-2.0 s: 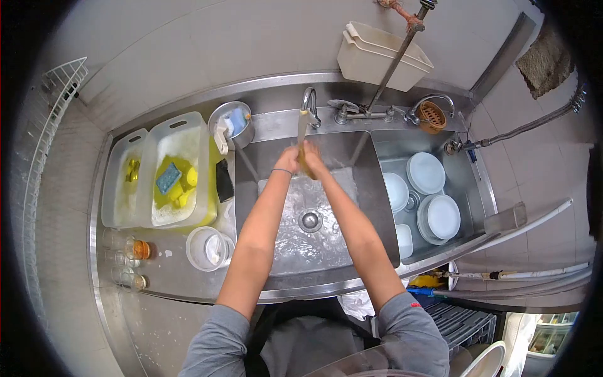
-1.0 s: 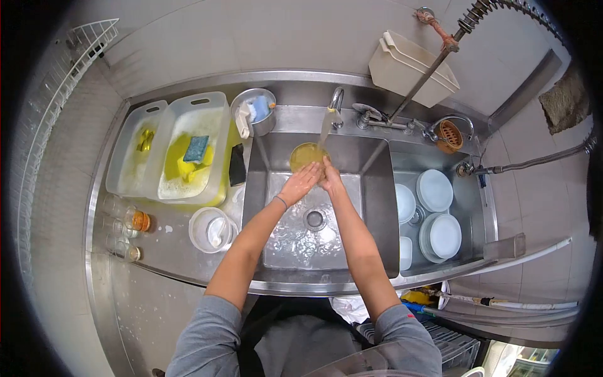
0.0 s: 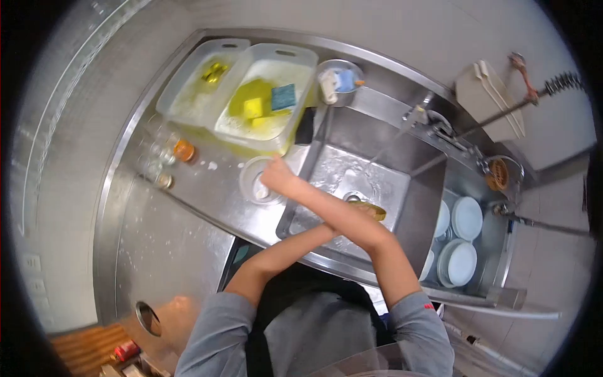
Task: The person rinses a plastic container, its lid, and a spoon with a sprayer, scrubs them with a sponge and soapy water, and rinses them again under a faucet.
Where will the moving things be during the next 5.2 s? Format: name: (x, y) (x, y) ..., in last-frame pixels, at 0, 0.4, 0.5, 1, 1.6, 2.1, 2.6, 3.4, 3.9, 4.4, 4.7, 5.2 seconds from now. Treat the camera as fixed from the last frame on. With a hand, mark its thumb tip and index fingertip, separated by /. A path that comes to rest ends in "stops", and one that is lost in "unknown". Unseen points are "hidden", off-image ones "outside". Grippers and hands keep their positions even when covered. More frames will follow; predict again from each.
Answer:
round yellow lid: (366, 210) (333, 217) (333, 215) (274, 208) (200, 239) stops
clear plastic container with blue label: (260, 181) (260, 181) (260, 181) (260, 181) (260, 181) (299, 180) (380, 166) (382, 166) (385, 180) (388, 165) stops
white plastic spoon: (263, 186) (375, 168) (373, 159) (379, 148) (383, 151) (378, 167) hidden hidden (390, 194) (397, 160) (414, 165) (418, 175)
left hand: (368, 224)/(372, 216) (331, 227)/(339, 217) (330, 226)/(338, 215) (266, 231)/(271, 214) (231, 225)/(220, 213) (280, 184)/(278, 178) (374, 144)/(371, 148) (385, 138)/(386, 136) (388, 133)/(393, 136) (402, 133)/(402, 138) (392, 143)/(392, 141) (389, 146)/(390, 143)
right hand: (269, 180)/(272, 182) (369, 156)/(367, 156) (380, 149)/(378, 149) (387, 138)/(387, 144) (394, 133)/(390, 136) (379, 171)/(374, 160) (393, 171)/(399, 165) (375, 172)/(387, 169) (385, 178)/(386, 184) (384, 158)/(394, 160) (397, 158)/(408, 158) (404, 160)/(410, 161)

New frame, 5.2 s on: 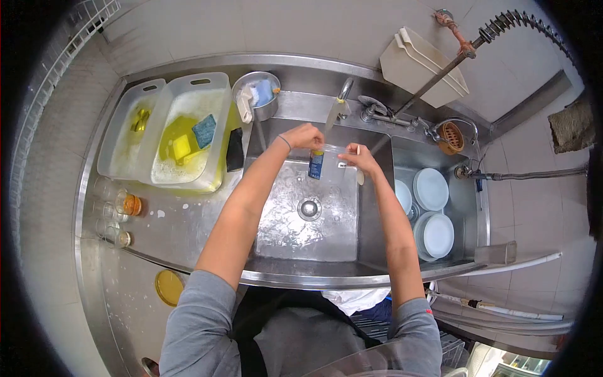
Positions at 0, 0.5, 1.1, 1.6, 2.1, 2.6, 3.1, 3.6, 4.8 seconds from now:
clear plastic container with blue label: (327, 164) (317, 165) (327, 162) (322, 171) (309, 167) (324, 170) (316, 166) (299, 161) (321, 159)
white plastic spoon: (360, 167) (350, 158) (359, 168) (339, 164) (336, 163) (333, 161) (336, 164) stops
left hand: (319, 147)/(320, 144) (321, 147)/(319, 144) (322, 143)/(321, 144) (329, 141)/(323, 137) (309, 139)/(310, 150) (329, 132)/(331, 135) (295, 160)/(305, 171) (294, 163)/(277, 158) (291, 173)/(282, 168)
right hand: (339, 157)/(347, 155) (330, 154)/(337, 154) (347, 155)/(350, 154) (334, 160)/(333, 164) (325, 172)/(333, 171) (321, 167)/(334, 165) (332, 169)/(336, 169) (325, 156)/(322, 153) (319, 177)/(317, 175)

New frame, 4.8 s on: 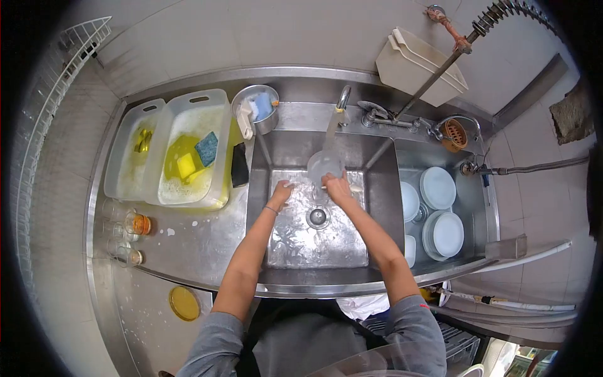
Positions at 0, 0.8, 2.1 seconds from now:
clear plastic container with blue label: (325, 169) (324, 166) (260, 196)
white plastic spoon: (343, 175) hidden (350, 229)
left hand: (296, 184)/(288, 180) (307, 155)/(317, 160) (289, 201)/(271, 169)
right hand: (324, 187)/(323, 185) (339, 149)/(337, 155) (327, 226)/(328, 223)

